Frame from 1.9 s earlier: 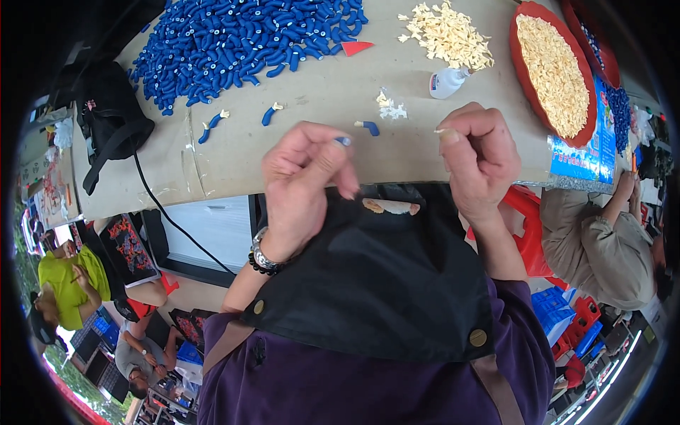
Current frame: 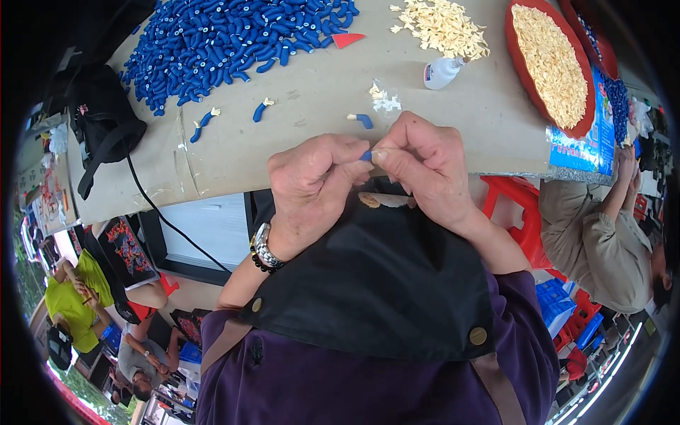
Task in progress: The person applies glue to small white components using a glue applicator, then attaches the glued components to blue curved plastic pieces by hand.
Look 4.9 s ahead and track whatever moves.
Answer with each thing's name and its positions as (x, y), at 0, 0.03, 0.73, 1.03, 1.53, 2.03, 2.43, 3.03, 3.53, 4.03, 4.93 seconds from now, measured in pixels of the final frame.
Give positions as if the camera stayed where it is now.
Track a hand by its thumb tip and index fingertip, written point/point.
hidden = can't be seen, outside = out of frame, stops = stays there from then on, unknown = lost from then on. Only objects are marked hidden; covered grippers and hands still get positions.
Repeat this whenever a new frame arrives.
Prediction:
blue curved plastic piece: (367, 156) (367, 156) (351, 140) (348, 139) (348, 140) (352, 140) (356, 142) (360, 149) (356, 138) (353, 133) (323, 118)
small white component: (375, 153) (375, 152) (358, 145) (343, 130) (358, 145) (360, 148) (367, 142) (368, 148) (367, 137) (365, 128) (333, 110)
left hand: (361, 157)/(360, 151) (362, 157)/(361, 151) (354, 143)/(358, 137) (337, 130)/(362, 139) (344, 143)/(353, 134) (350, 143)/(359, 132) (351, 144)/(358, 133) (354, 152)/(358, 146) (352, 142)/(356, 137) (345, 138)/(350, 133) (315, 123)/(320, 117)
right hand: (381, 153)/(390, 156) (380, 157)/(390, 157) (373, 146)/(379, 151) (373, 146)/(380, 149) (373, 153)/(377, 153) (373, 149)/(377, 157) (379, 146)/(384, 151) (381, 148)/(383, 153) (377, 143)/(381, 150) (388, 131)/(390, 129) (375, 135)/(377, 121)

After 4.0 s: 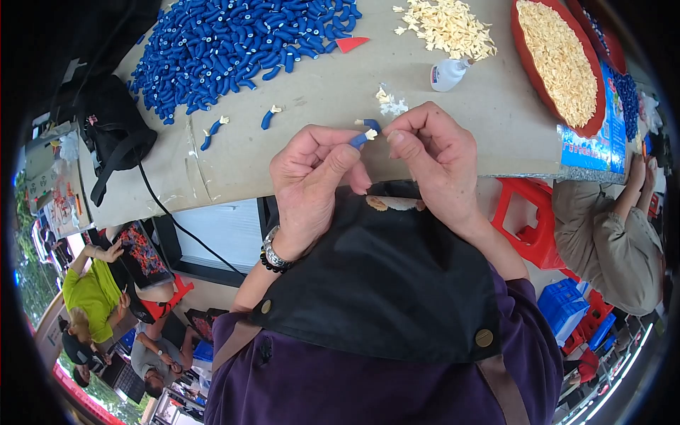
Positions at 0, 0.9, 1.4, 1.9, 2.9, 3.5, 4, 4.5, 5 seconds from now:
blue curved plastic piece: (359, 139) (329, 125) (356, 107) (346, 94) (349, 106) (330, 132) (334, 132) (327, 139) (361, 155)
small white component: (371, 134) (338, 117) (366, 104) hidden hidden hidden hidden hidden hidden
blue curved piece with white tip: (371, 123) (379, 127) (401, 109) hidden hidden hidden hidden hidden hidden
left hand: (351, 144)/(356, 139) (320, 130)/(325, 123) (350, 120)/(355, 110) (343, 107)/(333, 96) (305, 114)/(269, 95) (307, 108)/(278, 93) (301, 108)/(285, 106) (295, 112)/(285, 112) (293, 124)/(287, 108)
right hand: (394, 136)/(396, 134) (382, 139)/(383, 125) (402, 115)/(406, 102) (380, 70)/(381, 68) (354, 100)/(343, 85) (324, 117)/(324, 110) (326, 120)/(327, 112) (317, 125)/(322, 118) (352, 136)/(359, 128)

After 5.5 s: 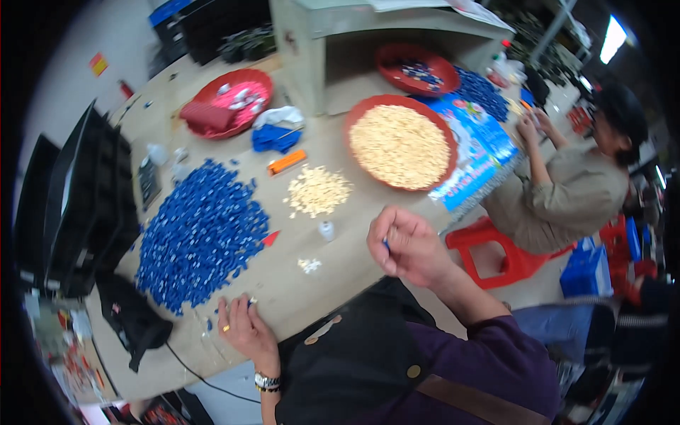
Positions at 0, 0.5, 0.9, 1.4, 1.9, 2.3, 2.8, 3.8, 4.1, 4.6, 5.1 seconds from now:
blue curved plastic piece: (385, 243) (457, 163) (451, 162) (420, 198) (381, 241) (347, 276) hidden hidden hidden hidden hidden
small white component: hidden (465, 163) (458, 157) (360, 258) hidden hidden hidden hidden hidden hidden hidden
blue curved piece with white tip: hidden (453, 155) (420, 198) (354, 277) (315, 291) (329, 291) (332, 292) (324, 292) (343, 277) hidden hidden
left hand: (252, 308)/(246, 297) (247, 309)/(242, 299) (248, 308)/(235, 299) (344, 285)/(335, 262) (319, 293)/(315, 289) (328, 295)/(321, 288) (330, 294)/(327, 289) (323, 295)/(321, 296) (351, 285)/(334, 278) (293, 296)/(288, 294) (256, 324)/(254, 326)
right hand: (388, 233)/(377, 235) (478, 155)/(455, 145) (459, 160)/(452, 153) (355, 262)/(354, 262) (340, 275)/(336, 274) (335, 286)/(334, 280) (338, 286)/(340, 286) (332, 286)/(336, 287) (350, 271)/(354, 270) (483, 134)/(482, 139) (480, 94)/(480, 100)

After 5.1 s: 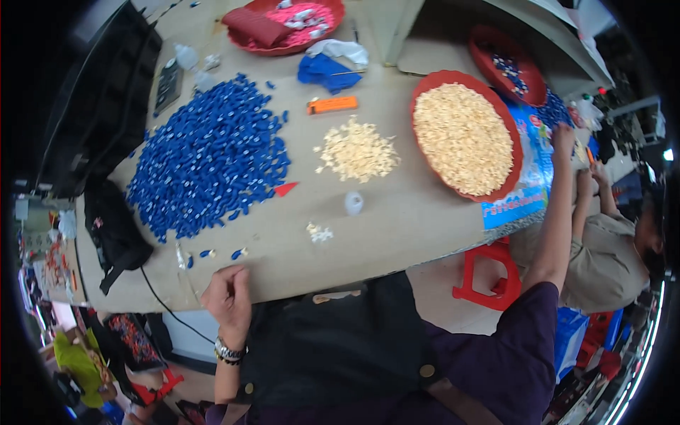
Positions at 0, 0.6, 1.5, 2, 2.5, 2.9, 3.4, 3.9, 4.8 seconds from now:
blue curved piece with white tip: (237, 254) (237, 254) (281, 263) (283, 264) (286, 269) (288, 271) (290, 273) (289, 276) (289, 283)
left hand: (240, 270)/(238, 272) (240, 264)/(229, 254) (279, 267)/(282, 268) (279, 267)/(286, 267) (282, 271)/(287, 267) (286, 273)/(291, 269) (287, 275)/(292, 271) (288, 279)/(292, 274) (291, 284)/(294, 279)
right hand: (560, 121)/(557, 127) (591, 116)/(594, 109) (294, 262)/(296, 256) (295, 263)/(298, 259) (296, 267)/(297, 260) (297, 268)/(301, 264) (298, 270)/(303, 266) (300, 273)/(304, 272) (301, 279)/(318, 262)

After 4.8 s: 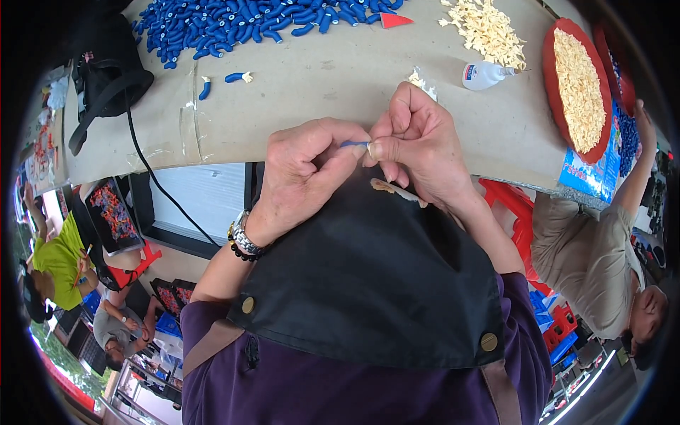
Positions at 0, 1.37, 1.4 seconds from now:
blue curved piece with white tip: (355, 143) (349, 132) (348, 132)
left hand: (352, 148)/(361, 142) (346, 136)/(348, 123) (346, 136)/(348, 122)
right hand: (371, 143)/(405, 127) (366, 133)/(369, 132) (365, 133)/(369, 133)

